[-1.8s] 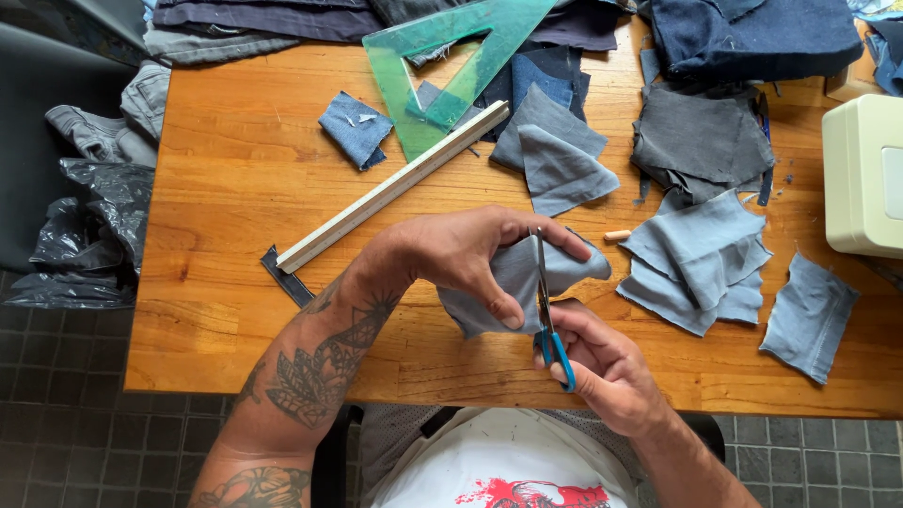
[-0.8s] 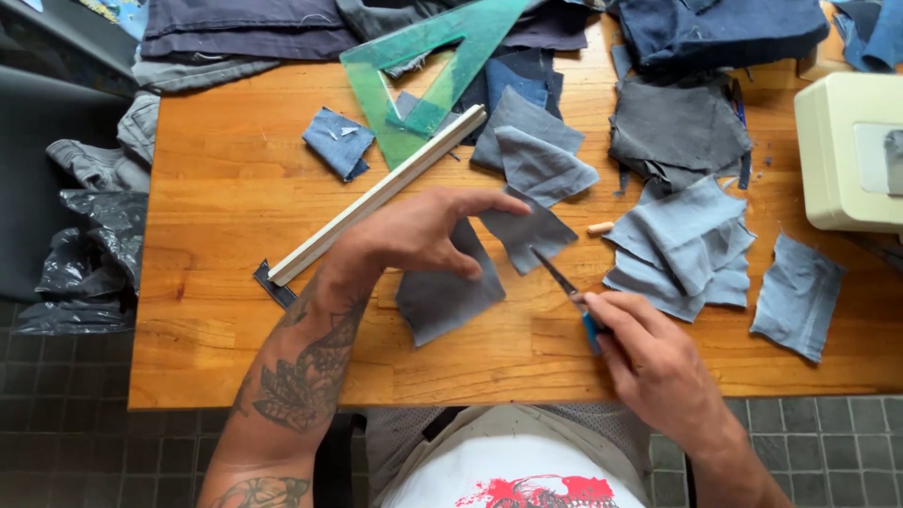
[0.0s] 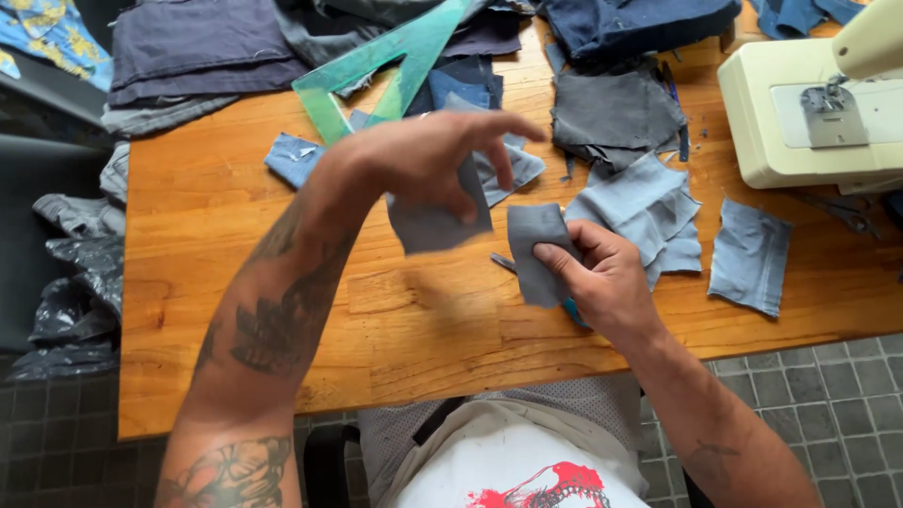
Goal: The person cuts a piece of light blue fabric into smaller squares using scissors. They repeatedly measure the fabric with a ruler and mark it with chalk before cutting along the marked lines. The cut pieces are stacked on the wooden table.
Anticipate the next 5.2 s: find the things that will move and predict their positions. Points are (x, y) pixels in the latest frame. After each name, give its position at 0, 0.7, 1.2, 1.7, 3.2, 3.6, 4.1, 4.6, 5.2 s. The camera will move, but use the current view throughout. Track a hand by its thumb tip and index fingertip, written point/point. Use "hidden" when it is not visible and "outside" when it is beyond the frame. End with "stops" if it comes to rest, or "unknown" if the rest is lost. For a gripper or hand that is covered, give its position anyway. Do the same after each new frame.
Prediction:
blue-handled scissors: (543, 286) (543, 286) (543, 286) (543, 286) (543, 286) (540, 271) (571, 228) (574, 240) (574, 240)
white triangular scale ruler: (335, 206) (335, 206) (335, 206) (335, 206) (335, 206) (346, 203) (461, 296) (484, 297) (488, 293)
light blue fabric piece: (440, 214) (455, 165) stops
small light blue fabric offcut: (540, 251) (677, 217) (739, 235) (736, 245) stops
light blue fabric piece: (642, 202) (642, 202) (644, 210) (561, 250) (427, 312) stops
left hand: (462, 222)/(543, 142) (603, 199)/(577, 188) (611, 197)/(602, 187) (543, 211)/(541, 192) (387, 289)/(353, 246) (308, 241)/(304, 237) (373, 304)/(377, 298) (438, 301)/(451, 299) (420, 336)/(402, 291)
right hand: (540, 249)/(540, 246) (686, 209)/(687, 206) (741, 225)/(781, 196) (579, 244)/(586, 231) (570, 222)/(573, 213) (564, 262)/(533, 257) (595, 251)/(576, 232) (560, 300)/(551, 285) (574, 290)/(562, 284)

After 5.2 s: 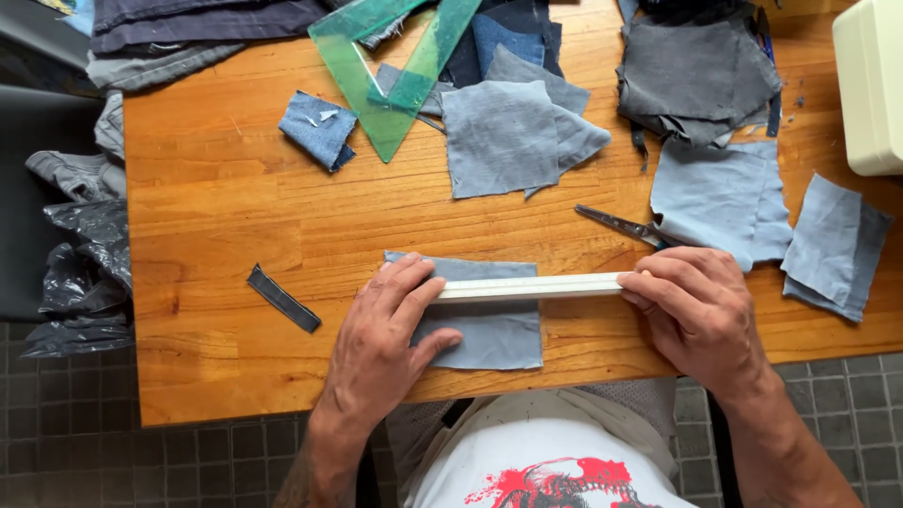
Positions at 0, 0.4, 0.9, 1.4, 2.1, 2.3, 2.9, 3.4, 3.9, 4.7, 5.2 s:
white triangular scale ruler: (536, 286) (533, 291) (526, 286) (529, 283) (553, 283) (551, 282) (557, 284) (558, 348) (561, 347) (568, 355) (572, 357)
peach chalk stick: hidden hidden hidden (606, 248) (423, 275) (421, 273) (495, 228) (582, 278) (581, 280) (590, 283) (595, 285)
left hand: (459, 331)/(440, 282) (460, 330)/(438, 283) (440, 311)/(424, 276) (424, 291)/(417, 277) (424, 289)/(418, 277) (424, 288)/(417, 277) (423, 295)/(421, 286) (420, 355)/(423, 348) (423, 355)/(424, 346) (428, 357)/(429, 350) (433, 361)/(432, 352)
right hand: (637, 288)/(624, 281) (631, 293)/(620, 287) (624, 289)/(613, 281) (641, 275)/(606, 251) (438, 272)/(428, 268) (435, 273)/(424, 271) (505, 236)/(497, 226) (596, 291)/(588, 278) (595, 292)/(588, 282) (602, 297)/(596, 288) (607, 296)/(601, 288)

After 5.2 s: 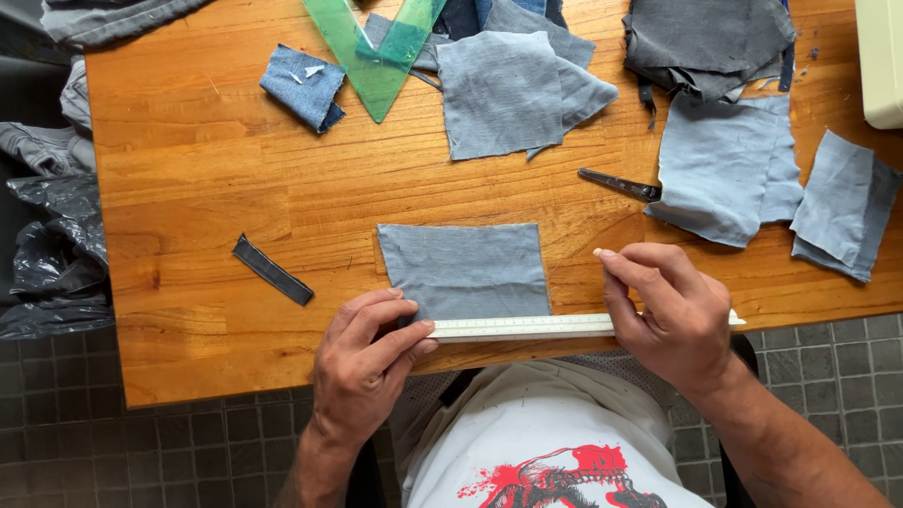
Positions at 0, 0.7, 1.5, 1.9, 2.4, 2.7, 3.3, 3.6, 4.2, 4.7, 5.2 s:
blue-handled scissors: (638, 189) (638, 189) (638, 189) (638, 189) (638, 189) (638, 189) (654, 164) (649, 269) (640, 453) (635, 450) (604, 362)
white triangular scale ruler: (576, 326) (572, 324) (561, 325) (559, 324) (480, 283) (381, 131) (389, 124) stops
peach chalk stick: (598, 253) (426, 321) (418, 317) (417, 310) (759, 106) (707, 138) (713, 141) stops
light blue fabric piece: (464, 275) (464, 275) (464, 275) (464, 275) (464, 275) (464, 275) (482, 286) (507, 249) (506, 186) (532, 194) (542, 220)
left hand: (430, 335)/(429, 325) (422, 333)/(418, 325) (422, 334)/(420, 326) (423, 334)/(421, 326) (327, 297)/(327, 294) (258, 237)/(259, 237) (474, 272)/(457, 220) (487, 225)/(467, 224) (477, 173)/(492, 173) (507, 208)/(546, 209) (536, 248)/(556, 275)
right hand: (610, 264)/(605, 255) (451, 323)/(438, 317) (441, 319)/(441, 316) (442, 313)/(439, 309) (768, 117)/(775, 107) (714, 143)/(715, 132) (624, 141)/(613, 138) (663, 372)/(643, 370) (681, 477)/(638, 490) (662, 469)/(630, 451) (623, 405)/(584, 373)

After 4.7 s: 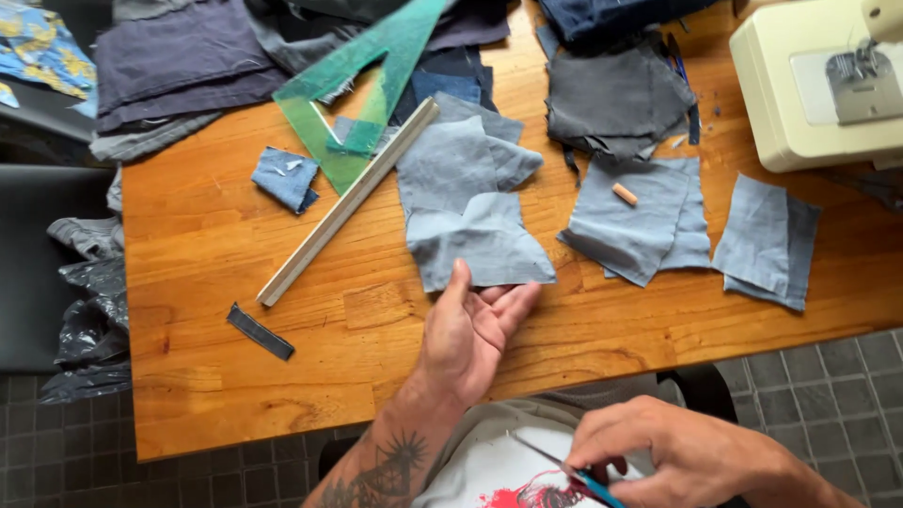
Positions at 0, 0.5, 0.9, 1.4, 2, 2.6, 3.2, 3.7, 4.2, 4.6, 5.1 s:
blue-handled scissors: (576, 474) (558, 392) (559, 391) (548, 357) (548, 352) (549, 342) (548, 327) (548, 301) (543, 276) (532, 253) (603, 282)
light blue fabric piece: (477, 246) (486, 268) (490, 270) (488, 272) (490, 273) (492, 279) (491, 278) (493, 276) (489, 268) (480, 269) (471, 277)
left hand: (460, 258)/(498, 256) (487, 292)/(509, 314) (491, 297)/(510, 326) (499, 298)/(521, 321) (508, 302)/(511, 338) (515, 308)/(546, 332) (514, 311)/(542, 338) (515, 311)/(546, 328) (517, 310)/(550, 336) (510, 315)/(533, 313) (507, 321)/(537, 315)
right hand: (595, 489)/(569, 475) (569, 432)/(543, 405) (574, 430)/(542, 412) (552, 393)/(529, 375) (555, 386)/(528, 370) (559, 376)/(532, 353) (557, 361)/(536, 343) (558, 336)/(534, 314) (549, 312)/(528, 288) (535, 286)/(518, 264) (598, 329)/(585, 288)

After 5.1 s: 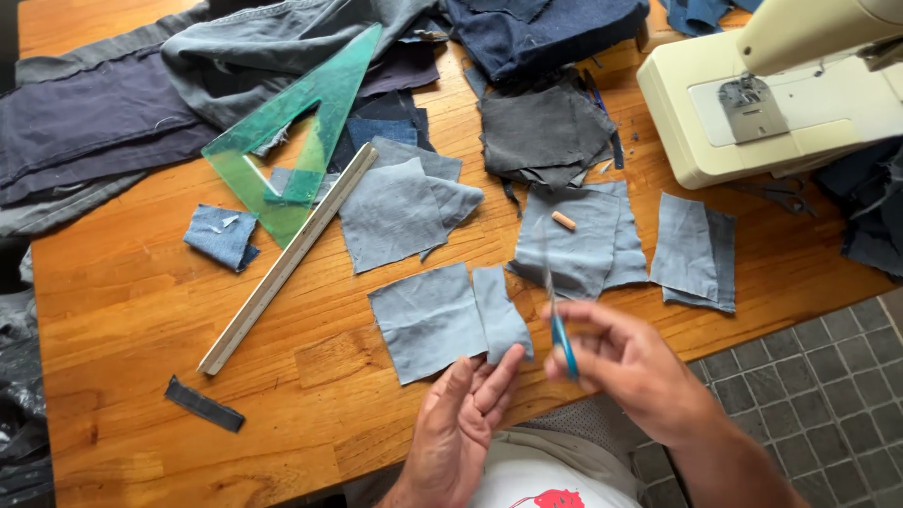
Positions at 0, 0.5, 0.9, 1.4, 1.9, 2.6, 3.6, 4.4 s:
blue-handled scissors: (555, 313) (680, 310) (721, 235) (658, 271) (659, 220) (673, 220) stops
white triangular scale ruler: (288, 258) (288, 258) (288, 258) (288, 258) (288, 258) (288, 258) (283, 254) (323, 299)
peach chalk stick: (563, 220) (563, 220) (563, 220) (563, 220) (563, 220) (531, 233) (550, 217) (560, 261)
light blue fabric piece: (427, 322) (433, 322) (439, 317) (410, 221) (403, 213) stops
small light blue fabric offcut: (501, 313) (650, 272) (684, 247) (684, 247) hidden hidden hidden hidden
light blue fabric piece: (566, 241) (566, 241) (566, 241) (566, 241) (567, 240) (491, 278) (377, 331) (370, 348)
light blue fabric piece: (628, 243) (628, 243) (628, 243) (628, 243) (628, 243) (545, 313) (539, 266) (587, 229)
left hand: (468, 361)/(497, 350) (536, 403)/(546, 371) (408, 309)/(386, 283) (384, 194)/(377, 185) (541, 252)/(512, 264) (445, 289)/(438, 277) (333, 315)/(333, 301) (311, 306)/(317, 307)
right hand: (556, 359)/(539, 319) (661, 346)/(653, 297) (704, 278)/(721, 242) (649, 308)/(658, 272) (686, 258)/(673, 252) (538, 231)/(532, 222) (554, 227)/(556, 222) (564, 260)/(567, 250)

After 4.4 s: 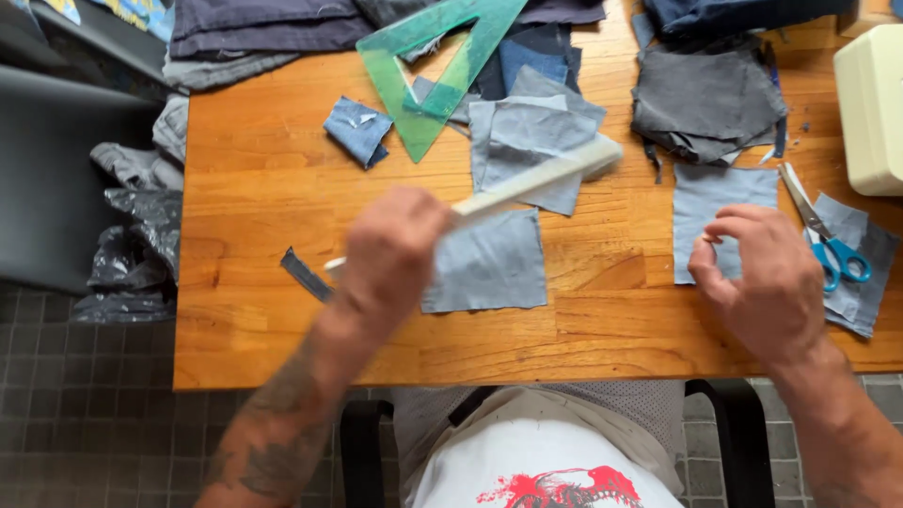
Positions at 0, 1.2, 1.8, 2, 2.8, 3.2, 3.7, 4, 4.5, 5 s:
white triangular scale ruler: (477, 207) (566, 245) (568, 229) (561, 226) (552, 231) (554, 231) (562, 245) (577, 297) (582, 317) (575, 317)
peach chalk stick: (707, 237) (636, 259) (639, 253) (635, 249) (440, 233) (441, 230) (548, 202) (590, 256) (585, 276) (558, 275)
left hand: (437, 220)/(442, 223) (582, 404)/(554, 320) (453, 253)/(450, 234) (446, 250)/(445, 233) (446, 250)/(439, 241) (445, 249)/(440, 241) (448, 263)/(446, 261) (443, 296)/(443, 295) (443, 316)/(444, 311) (441, 315)/(442, 312)
right hand: (699, 240)/(708, 231) (638, 275)/(647, 269) (638, 271)/(648, 268) (636, 264)/(644, 263) (461, 236)/(456, 230) (460, 233)/(454, 227) (562, 216)/(555, 201) (601, 272)/(600, 256) (593, 292)/(592, 276) (567, 294)/(560, 281)

